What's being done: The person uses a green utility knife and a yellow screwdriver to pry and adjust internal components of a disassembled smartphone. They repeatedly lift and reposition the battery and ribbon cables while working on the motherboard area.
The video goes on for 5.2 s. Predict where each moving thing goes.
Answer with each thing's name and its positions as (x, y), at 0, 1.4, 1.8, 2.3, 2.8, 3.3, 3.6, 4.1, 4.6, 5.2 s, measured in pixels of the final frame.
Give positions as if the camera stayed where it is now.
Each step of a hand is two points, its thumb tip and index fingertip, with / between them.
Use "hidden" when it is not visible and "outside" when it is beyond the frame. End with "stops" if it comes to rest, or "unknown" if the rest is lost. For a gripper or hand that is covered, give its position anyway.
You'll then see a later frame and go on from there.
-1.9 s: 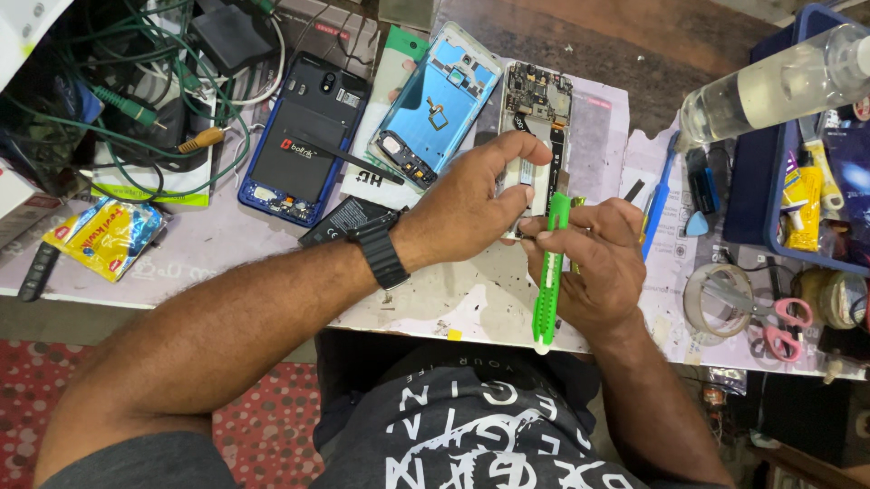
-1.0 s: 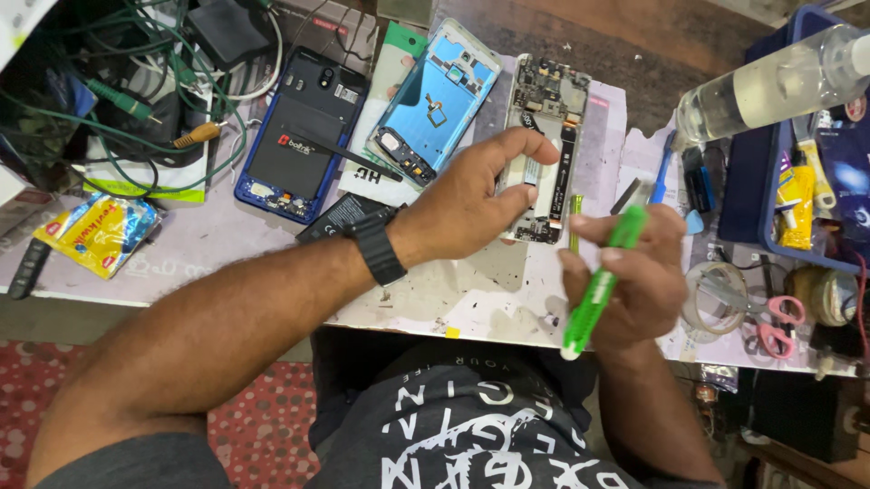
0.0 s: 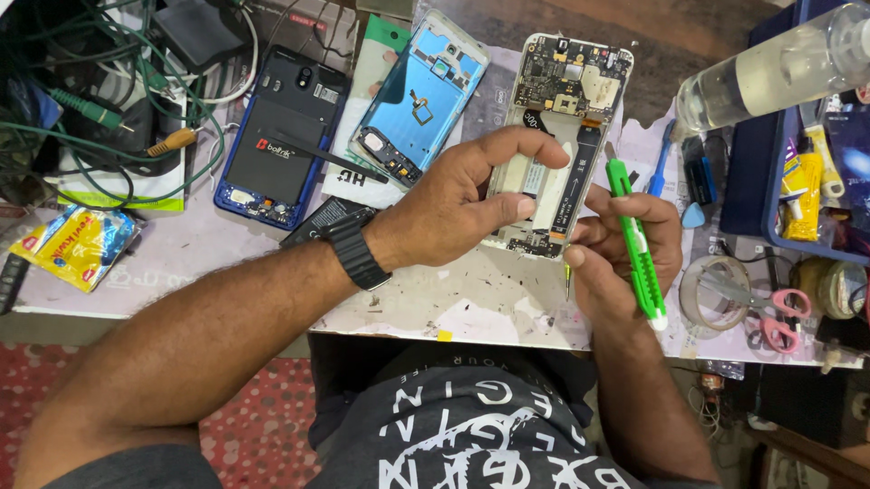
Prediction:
left hand: (528, 207)/(560, 160) (528, 204)/(555, 152) (514, 213)/(554, 150) (518, 219)/(558, 178) (520, 223)/(558, 182) (515, 220)/(545, 205) (513, 219)/(543, 205) stops
right hand: (575, 249)/(624, 201) (570, 249)/(621, 202) (571, 253)/(623, 205) (572, 244)/(619, 204) (575, 236)/(613, 212) (571, 240)/(611, 211) (568, 241)/(612, 210) (571, 232)/(609, 208) (569, 232)/(607, 206) (566, 236)/(603, 212)

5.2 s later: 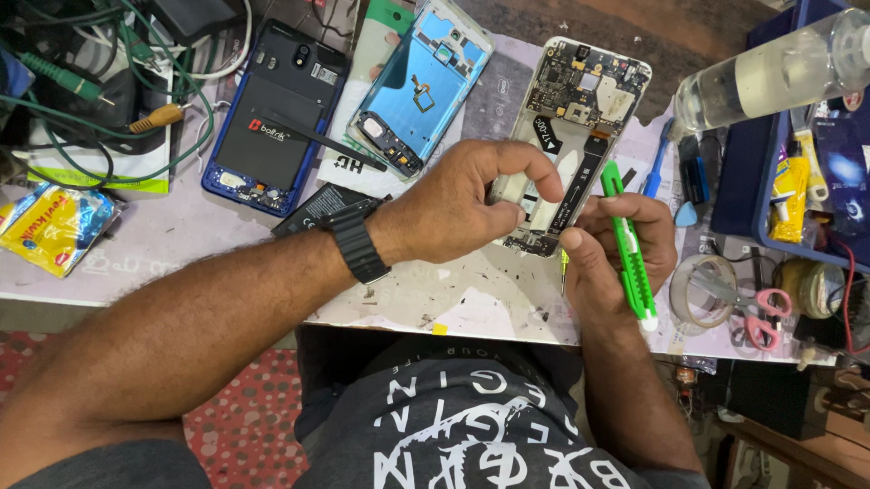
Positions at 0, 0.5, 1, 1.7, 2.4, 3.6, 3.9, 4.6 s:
green utility knife: (628, 243) (628, 243) (626, 241) (628, 242) (693, 238) stops
left hand: (514, 213)/(550, 198) (514, 213)/(551, 198) (513, 211)/(549, 196) (513, 213)/(549, 198) (520, 226)/(555, 206) (525, 218)/(557, 195) (529, 216)/(562, 192) (529, 213)/(572, 169)
right hand: (572, 234)/(611, 212) (573, 234)/(611, 214) (573, 233)/(613, 209) (576, 233)/(615, 206) (748, 283)/(772, 264) (662, 432)/(764, 431) unknown

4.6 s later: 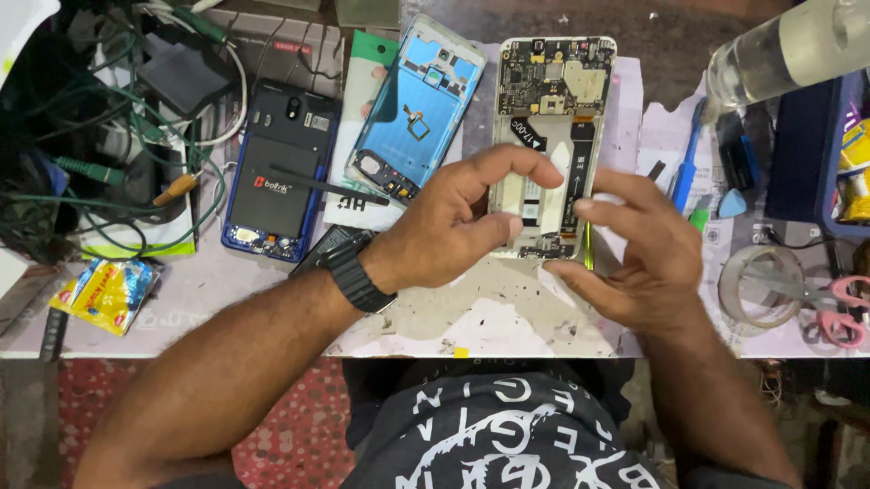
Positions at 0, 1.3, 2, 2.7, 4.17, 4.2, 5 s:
left hand: (513, 228)/(551, 180) (505, 252)/(558, 141) (501, 246)/(559, 147) (505, 250)/(553, 146) (506, 253)/(555, 155) stops
right hand: (543, 263)/(585, 200) (553, 267)/(590, 213) (551, 263)/(584, 219) (543, 263)/(577, 226) (564, 245)/(577, 229) (565, 243)/(576, 231) (583, 237)/(590, 220)

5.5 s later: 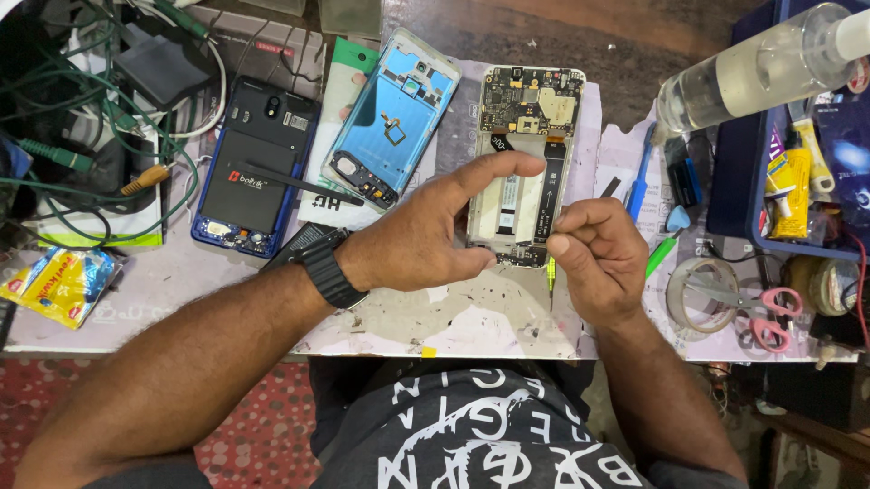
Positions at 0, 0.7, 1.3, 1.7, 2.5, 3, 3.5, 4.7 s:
green utility knife: (658, 257) (658, 257) (658, 257) (658, 257) (658, 257) (658, 257) (663, 277) (595, 320)
white disassembled smartphone with exposed motherboard: (525, 166) (525, 165) (524, 166) (519, 174) (509, 170) (508, 165) (504, 152) (487, 144)
left hand: (488, 259)/(538, 164) (486, 255)/(542, 165) (482, 257)/(533, 209) (476, 262)/(528, 211) (507, 254)/(508, 219) (508, 238)/(505, 214) (509, 230)/(505, 207) (511, 216)/(503, 196)
right hand: (561, 242)/(567, 225) (563, 243)/(569, 225) (560, 244)/(567, 228) (556, 250)/(561, 232) (529, 246)/(535, 237) (556, 250)/(568, 234) (654, 275)/(661, 248) (556, 281)/(562, 254)

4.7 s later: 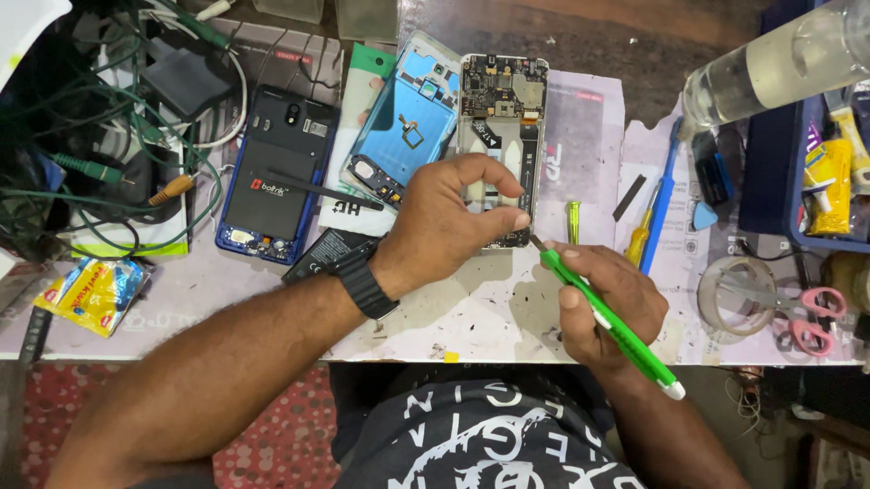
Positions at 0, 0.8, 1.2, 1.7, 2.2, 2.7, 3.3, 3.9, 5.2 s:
green utility knife: (608, 319) (592, 320) (577, 318) (633, 276) (636, 265) (611, 308) (564, 318) (610, 293) (614, 292)
right hand: (568, 281)/(573, 254) (557, 273)/(560, 247) (549, 268)/(551, 243) (591, 256)/(576, 234) (605, 252)/(583, 231) (574, 270)/(570, 246) (538, 268)/(549, 245) (569, 256)/(565, 236) (571, 252)/(568, 233)

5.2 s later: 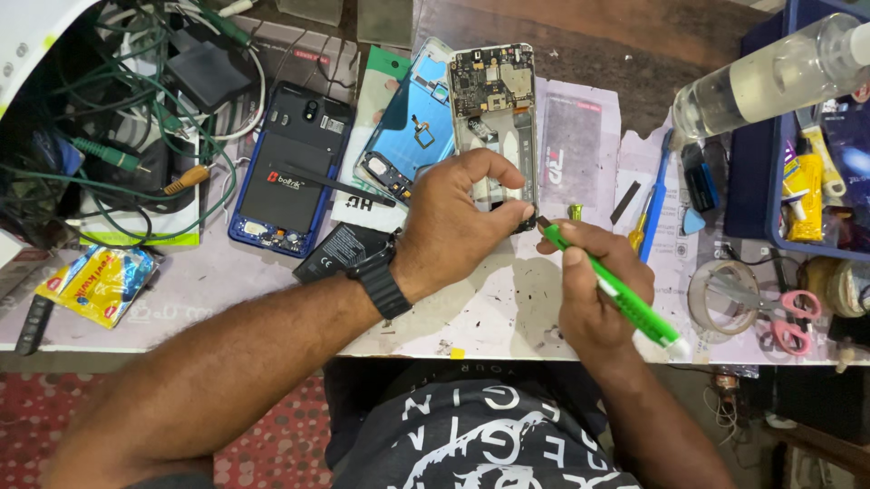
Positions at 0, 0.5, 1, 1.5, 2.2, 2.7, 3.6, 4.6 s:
green utility knife: (612, 288) (636, 285) (592, 354) (570, 346) (566, 346) (555, 343) (541, 338) (551, 321)
white disassembled smartphone with exposed motherboard: (493, 137) (496, 144) (511, 156) (514, 160) (517, 160) (519, 160) (514, 154) (506, 132)
left hand: (526, 205)/(516, 186) (529, 211)/(518, 189) (527, 218)/(525, 195) (510, 212)/(527, 199) (509, 213)/(529, 199) (512, 213)/(533, 197) (516, 209)/(532, 189) (529, 210)/(545, 169)
right hand: (571, 250)/(567, 232) (594, 262)/(587, 240) (539, 339)/(548, 296) (533, 299)/(530, 296) (527, 301)/(523, 297) (520, 297)/(513, 295) (520, 295)/(509, 288) (538, 270)/(534, 261)

